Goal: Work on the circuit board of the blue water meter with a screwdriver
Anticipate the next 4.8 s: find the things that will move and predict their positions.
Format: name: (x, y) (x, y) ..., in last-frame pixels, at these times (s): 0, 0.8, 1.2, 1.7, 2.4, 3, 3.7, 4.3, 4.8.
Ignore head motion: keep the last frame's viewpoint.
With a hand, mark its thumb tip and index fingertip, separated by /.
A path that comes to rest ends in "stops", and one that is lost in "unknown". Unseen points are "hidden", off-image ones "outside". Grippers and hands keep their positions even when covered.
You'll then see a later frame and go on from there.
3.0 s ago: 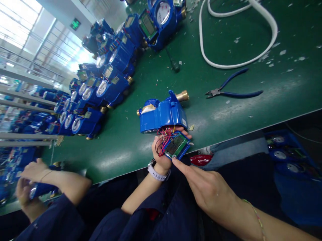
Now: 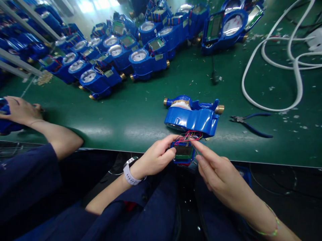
green circuit board with LCD in blue tray: (183, 152) (183, 156) (173, 151) (173, 151) (175, 150) stops
screwdriver with dark green handle: hidden hidden (240, 120) (209, 142) stops
blue-handled cutting pliers: (248, 123) (248, 123) (247, 122) (245, 122) (257, 113) (240, 136) (190, 156) (187, 155) (187, 155)
left hand: (175, 149)/(187, 138) (177, 144)/(186, 139) (178, 165)/(171, 134) (174, 163)/(176, 135) (173, 159)/(176, 136) (177, 160)/(178, 138) (180, 163)/(178, 139) (178, 164)/(177, 139) (181, 165)/(178, 139)

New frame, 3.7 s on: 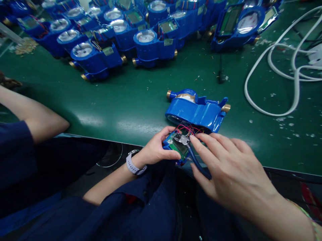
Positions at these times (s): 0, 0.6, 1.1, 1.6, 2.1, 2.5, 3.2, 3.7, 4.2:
green circuit board with LCD in blue tray: (177, 147) (175, 146) (177, 147) (178, 147) (176, 145) (177, 145) (177, 142) (172, 140) (167, 137)
screwdriver with dark green handle: (214, 139) (214, 139) (214, 139) (214, 139) (214, 139) (214, 139) (214, 139) (244, 135) (209, 133)
blue-handled cutting pliers: (193, 151) (188, 151) (188, 150) (187, 148) (215, 143) (216, 150) (251, 91) stops
left hand: (182, 158)/(180, 133) (181, 159)/(179, 133) (184, 160)/(180, 134) (189, 162)/(180, 136) (179, 156)/(179, 130) (180, 154)/(181, 124) (177, 147)/(175, 121) (178, 162)/(168, 126) (176, 148)/(166, 121)
right hand: (195, 158)/(190, 137) (192, 157)/(189, 139) (197, 155)/(189, 141) (198, 155)/(190, 145) (219, 152)/(207, 137) (223, 158)/(216, 148) (220, 130)/(223, 122) (234, 132)/(232, 119) (217, 141)/(200, 132)

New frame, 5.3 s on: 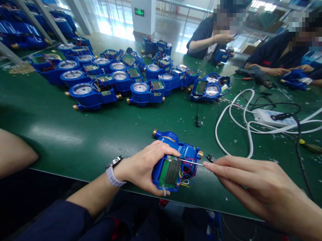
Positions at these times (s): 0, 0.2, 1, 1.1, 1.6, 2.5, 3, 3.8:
blue water meter body: (177, 150) (177, 149) (177, 149) (177, 149) (177, 149) (176, 151) (175, 152) (182, 141)
green circuit board with LCD in blue tray: (170, 173) (169, 171) (169, 172) (169, 172) (169, 172) (169, 176) (168, 181) (186, 169)
screwdriver with dark green handle: (209, 167) (206, 164) (205, 164) (205, 164) (205, 165) (206, 177) (211, 189) (238, 173)
left hand: (169, 195)/(180, 158) (168, 194)/(179, 157) (167, 194)/(179, 157) (167, 194)/(179, 157) (167, 194)/(179, 157) (172, 197)/(174, 156) (175, 205)/(169, 159) (186, 179)/(190, 157)
right hand: (223, 173)/(205, 167) (219, 170)/(201, 165) (218, 167)/(199, 167) (216, 166)/(199, 166) (210, 167)/(197, 170) (242, 197)/(206, 180) (243, 211)/(211, 187) (232, 169)/(229, 158)

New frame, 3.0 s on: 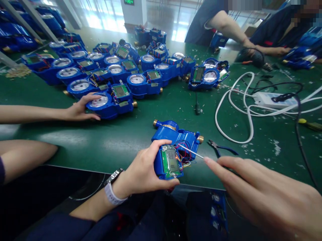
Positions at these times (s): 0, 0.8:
blue water meter body: (176, 139) (187, 132)
green circuit board with LCD in blue tray: (170, 162) (187, 152)
screwdriver with dark green handle: (209, 161) (233, 151)
left hand: (178, 182)/(170, 143) (188, 163)/(190, 140)
right hand: (239, 179)/(210, 162) (232, 151)/(229, 142)

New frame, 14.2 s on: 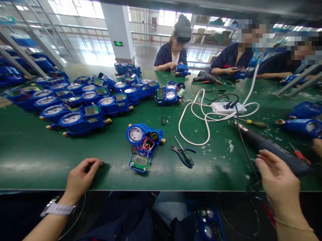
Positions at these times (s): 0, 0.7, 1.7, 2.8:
screwdriver with dark green handle: (185, 155) hidden (157, 173) (158, 168)
left hand: (100, 162)/(99, 164) (120, 172)/(121, 159) (140, 175)/(138, 154) (138, 175)/(137, 153)

